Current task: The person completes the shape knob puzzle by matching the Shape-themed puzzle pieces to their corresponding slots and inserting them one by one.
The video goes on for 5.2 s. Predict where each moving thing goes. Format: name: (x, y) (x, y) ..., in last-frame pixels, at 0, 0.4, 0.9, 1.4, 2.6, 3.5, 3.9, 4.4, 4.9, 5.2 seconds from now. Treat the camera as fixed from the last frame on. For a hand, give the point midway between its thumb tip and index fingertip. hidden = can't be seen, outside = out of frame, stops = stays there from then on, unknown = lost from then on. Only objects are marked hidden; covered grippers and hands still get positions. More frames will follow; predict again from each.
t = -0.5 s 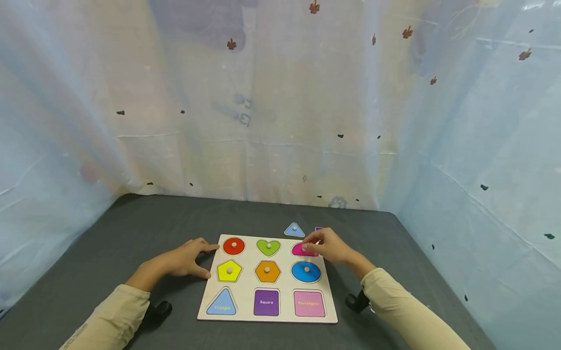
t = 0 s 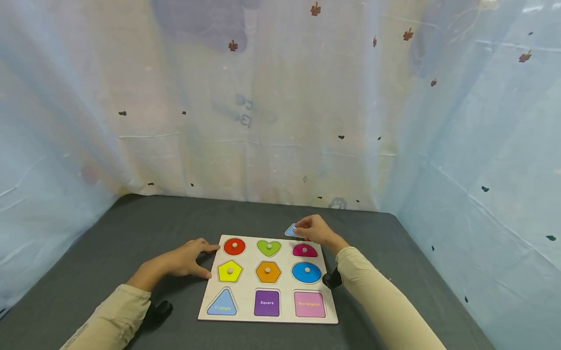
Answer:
light blue triangle puzzle piece: (294, 231) (294, 231) (294, 234) (267, 237) (229, 288) (224, 301) stops
right hand: (292, 230) (292, 230) (291, 233) (263, 237) (225, 288) (219, 302) stops

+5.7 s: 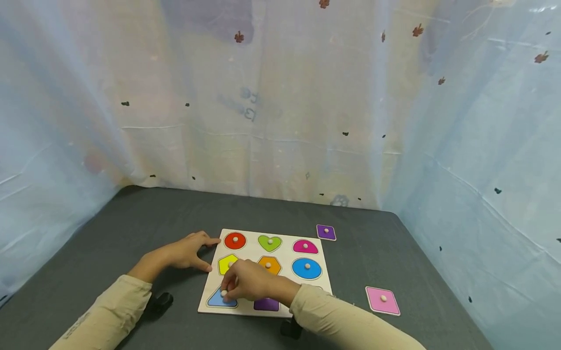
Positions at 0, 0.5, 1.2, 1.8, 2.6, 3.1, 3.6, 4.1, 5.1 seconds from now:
right hand: (218, 298) (217, 299) (222, 290) (242, 280) (277, 274) (293, 262) (309, 248) (317, 239) (322, 230)

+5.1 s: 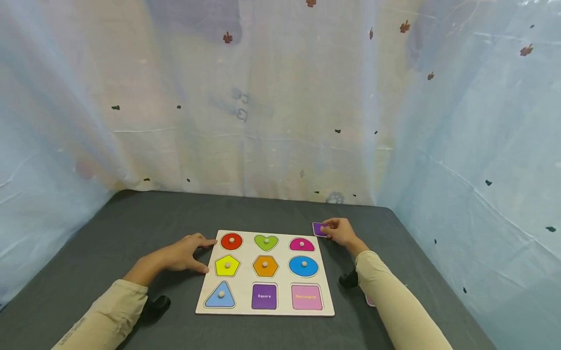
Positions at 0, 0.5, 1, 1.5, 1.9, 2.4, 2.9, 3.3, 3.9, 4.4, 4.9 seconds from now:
purple square puzzle piece: (322, 229) (322, 229) (322, 229) (322, 230) (322, 230) (327, 226) (324, 220) (317, 222) (302, 236) (291, 253) (276, 269)
right hand: (319, 228) (320, 230) (319, 230) (320, 230) (320, 230) (324, 227) (322, 220) (314, 222) (300, 237) (287, 254) (271, 271)

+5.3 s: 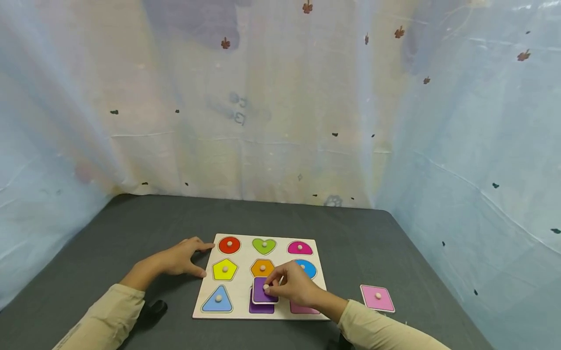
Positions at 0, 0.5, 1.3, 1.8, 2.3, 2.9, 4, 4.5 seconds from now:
right hand: (260, 291) (259, 297) (258, 299) (257, 300) (257, 300) (278, 287) (324, 274) (334, 273)

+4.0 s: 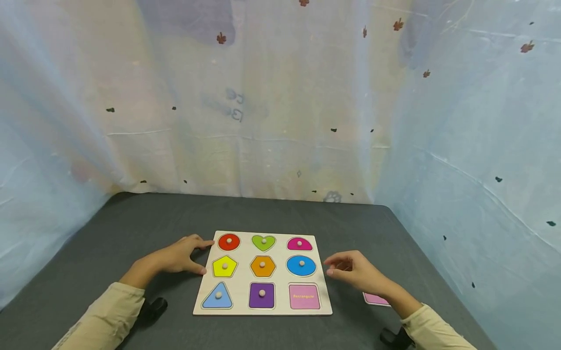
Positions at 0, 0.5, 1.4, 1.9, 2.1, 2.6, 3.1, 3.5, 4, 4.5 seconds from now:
right hand: (323, 270) (333, 269) (353, 271) (364, 273) (368, 275) (375, 286) (375, 292) stops

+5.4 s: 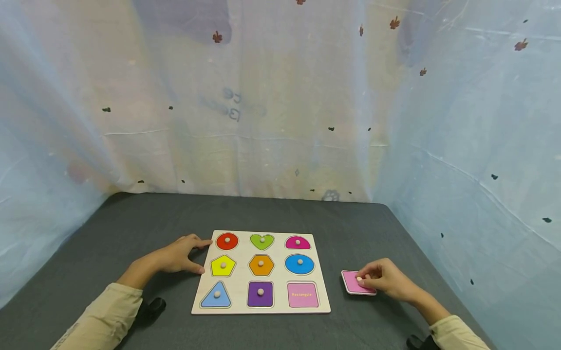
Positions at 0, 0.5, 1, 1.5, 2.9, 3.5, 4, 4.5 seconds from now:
pink rectangle puzzle piece: (358, 282) (348, 281) (341, 281) (335, 281) (312, 288) (306, 290) stops
right hand: (355, 282) (344, 281) (336, 282) (330, 282) (307, 289) (301, 292) (299, 295) (297, 295)

